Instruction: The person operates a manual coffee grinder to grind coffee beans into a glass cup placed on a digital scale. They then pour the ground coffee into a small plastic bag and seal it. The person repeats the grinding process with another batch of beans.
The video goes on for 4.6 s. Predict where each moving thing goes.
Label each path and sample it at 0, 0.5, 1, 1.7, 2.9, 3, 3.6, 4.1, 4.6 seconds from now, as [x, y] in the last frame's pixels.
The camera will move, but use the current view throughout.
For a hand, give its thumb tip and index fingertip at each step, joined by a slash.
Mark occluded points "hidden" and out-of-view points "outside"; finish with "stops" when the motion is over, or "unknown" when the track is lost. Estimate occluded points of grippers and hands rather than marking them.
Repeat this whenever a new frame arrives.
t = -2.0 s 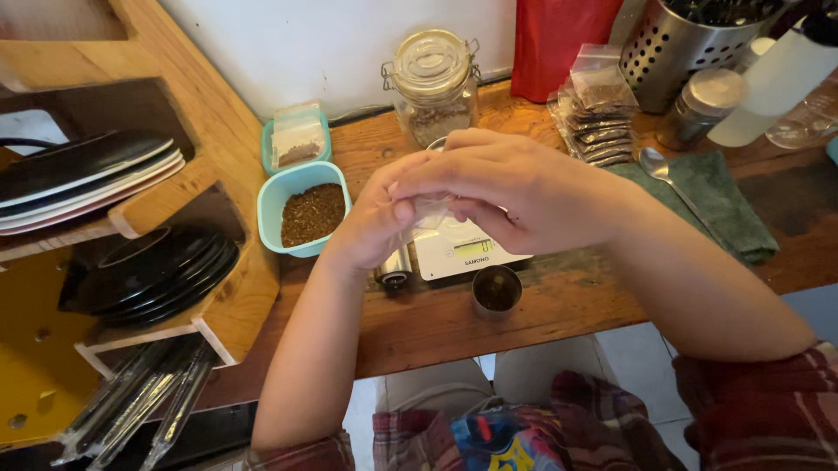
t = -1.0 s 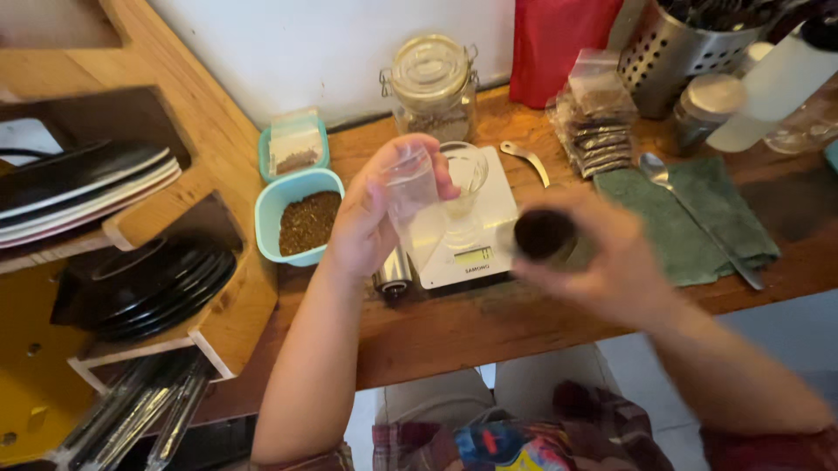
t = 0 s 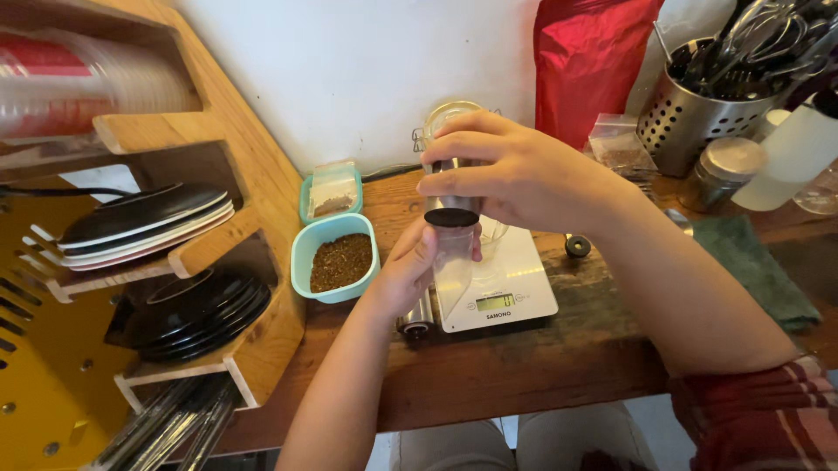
small clear zip bag: [453, 266] [453, 269] [467, 268] [485, 237] stops
steel grinder catch cup: [453, 194] [452, 194] [464, 192] [494, 150] [478, 158] [478, 158] stops
left hand: [431, 230]/[473, 230] [430, 229]/[473, 224] [442, 230]/[495, 218] [460, 195]/[523, 191] [457, 199]/[513, 192] [457, 198]/[514, 190] [456, 200]/[514, 190] [458, 202]/[518, 190] [457, 202]/[513, 198]
right hand: [450, 192]/[426, 192] [453, 187]/[426, 190] [477, 176]/[439, 190] [502, 147]/[462, 146] [493, 138]/[451, 154] [492, 139]/[453, 152] [496, 135]/[454, 156] [495, 141]/[455, 157] [512, 134]/[459, 160]

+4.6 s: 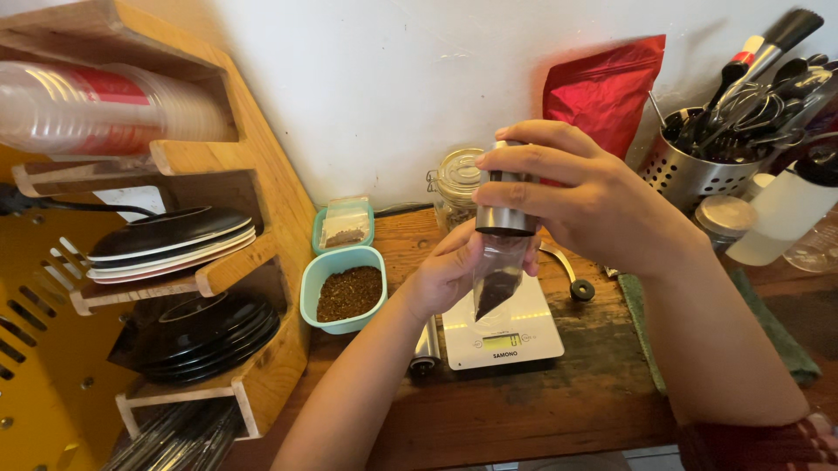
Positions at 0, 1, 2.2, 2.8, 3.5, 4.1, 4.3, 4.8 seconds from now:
small clear zip bag: [498, 276] [499, 276] [476, 257] [486, 259] [510, 232] [489, 218] [492, 223] [504, 228]
steel grinder catch cup: [507, 195] [507, 194] [538, 351] [532, 392] stops
left hand: [480, 239]/[530, 240] [483, 240]/[529, 240] [450, 229]/[509, 210] [461, 232]/[523, 215] [493, 207]/[500, 199] [475, 195]/[478, 189] [474, 199]/[478, 196] [479, 204]/[485, 202]
right hand: [532, 182]/[484, 202] [509, 198]/[486, 204] [532, 398]/[522, 337] [555, 315]/[556, 255] [518, 206]/[524, 190] [500, 198]/[507, 189] [499, 196]/[510, 195] [496, 200]/[504, 197]

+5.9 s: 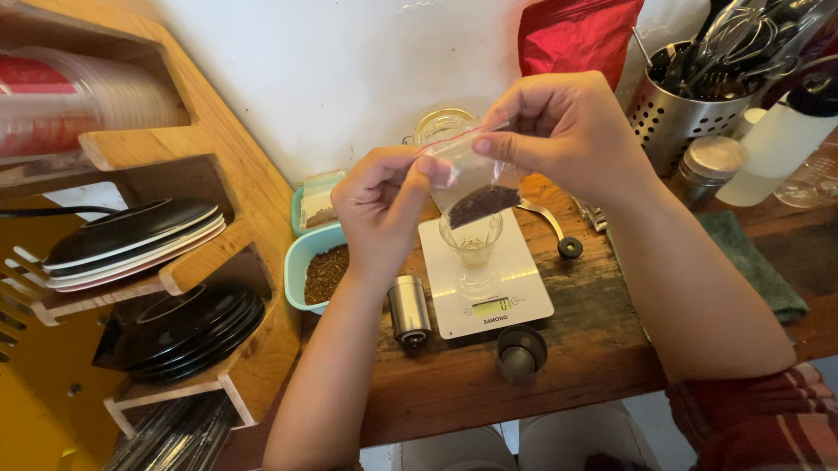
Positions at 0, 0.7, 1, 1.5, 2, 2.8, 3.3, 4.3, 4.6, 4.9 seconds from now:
small clear zip bag: [471, 177] [481, 177] [484, 185] [487, 186] [627, 85] [602, 135] [604, 133] [602, 146] stops
left hand: [427, 158]/[437, 168] [431, 161]/[439, 166] [441, 165]/[441, 164] [450, 165]/[449, 163] [627, 66]/[616, 71] [589, 159]/[587, 145] [585, 159]/[586, 158] [434, 338]/[419, 318] [424, 300]/[380, 276] [419, 298]/[392, 280]
right hand: [474, 147]/[481, 137] [476, 142]/[484, 131] [471, 148]/[483, 141] [463, 166]/[468, 153] [641, 111]/[643, 105] [614, 150]/[619, 149] [605, 165]/[602, 169] [507, 394]/[511, 320] [501, 381]/[509, 332] [503, 383]/[509, 334]

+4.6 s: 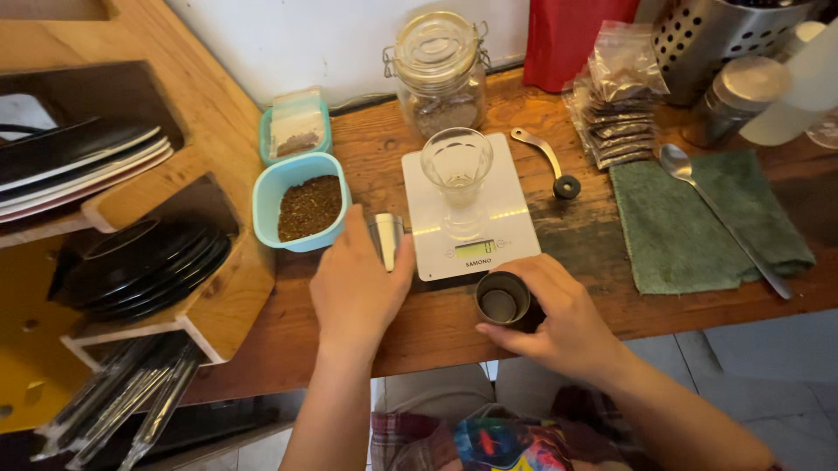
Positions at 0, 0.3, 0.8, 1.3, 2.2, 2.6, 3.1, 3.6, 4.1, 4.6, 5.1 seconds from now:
steel grinder catch cup: [504, 300] [505, 301] [464, 303] [460, 286] [468, 292] [472, 296] [472, 290] [461, 294] [428, 274] [311, 297] [319, 302]
steel coffee grinder body: [386, 241] [382, 238] [398, 227] [402, 237] [411, 279] [417, 284] [423, 275] [411, 276] [393, 250] [285, 277] [284, 293]
left hand: [403, 241]/[355, 213] [396, 238]/[369, 217] [392, 213]/[386, 206] [420, 234]/[374, 220] [415, 247]/[404, 242] [426, 255]/[411, 255] [437, 270]/[380, 218] [449, 260]/[419, 251] [397, 287]/[340, 203] [303, 312]/[256, 289] [318, 332]/[255, 311]
right hand: [479, 327]/[492, 278] [481, 329]/[492, 280] [442, 333]/[448, 277] [433, 307]/[451, 266] [437, 301]/[466, 261] [446, 302]/[475, 266] [445, 291]/[477, 261] [442, 319]/[462, 280] [384, 306]/[367, 248] [291, 326]/[296, 289] [329, 335]/[308, 271]

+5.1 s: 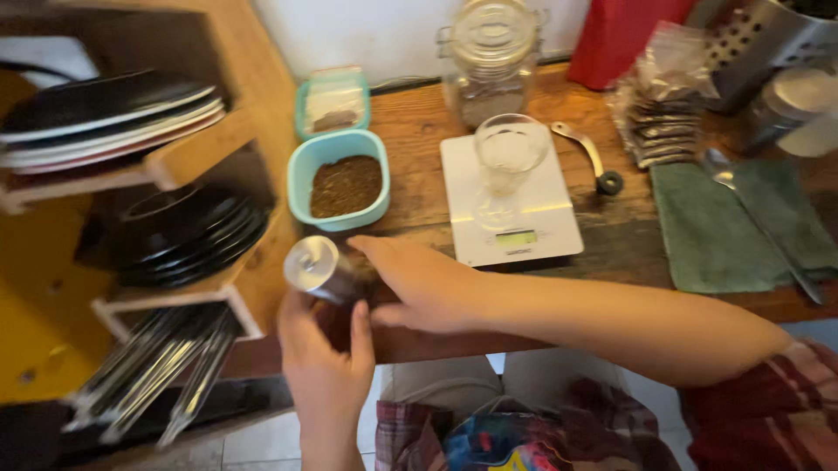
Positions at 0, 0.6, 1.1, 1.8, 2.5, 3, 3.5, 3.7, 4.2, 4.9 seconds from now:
left hand: [361, 310]/[299, 285] [476, 289]/[463, 270] [484, 265]/[475, 249] [483, 266]/[480, 257] [482, 306]/[476, 293] [479, 313]/[473, 302] [492, 277]/[487, 263] [500, 290]/[495, 279] [486, 277]/[486, 283] [487, 278]/[486, 289]
right hand: [373, 313]/[353, 248] [538, 311]/[561, 226] [540, 295]/[566, 221] [540, 281]/[576, 209] [539, 288]/[560, 226] [540, 289]/[575, 218] [565, 280]/[598, 198] [592, 231]/[608, 121] [339, 63]/[347, 58] [368, 58]/[355, 67]

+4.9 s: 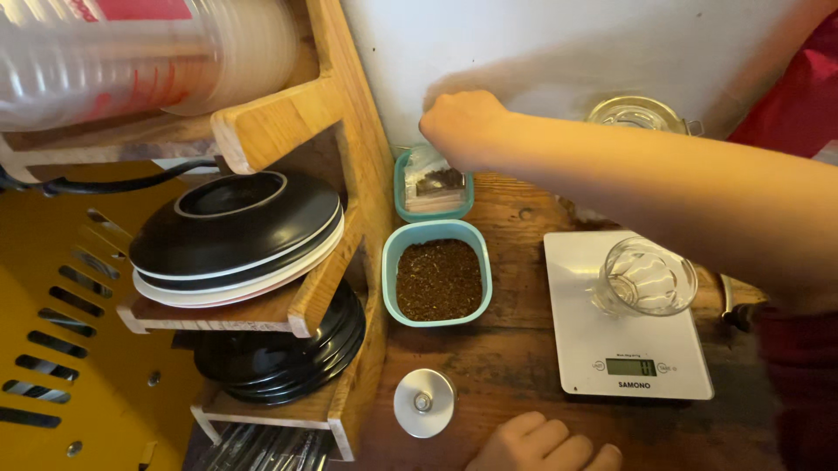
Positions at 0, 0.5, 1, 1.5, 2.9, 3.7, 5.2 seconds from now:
small clear zip bag with a little coffee: [433, 170] [617, 147] [712, 446] [699, 451] [678, 453] outside [619, 218]
left hand: [607, 439]/[605, 453] outside/[618, 468] outside outside outside [678, 466]/[623, 363] [572, 237]/[555, 212]
right hand: [472, 138]/[455, 143] [668, 157]/[689, 146] outside outside outside outside [669, 233]/[680, 235]

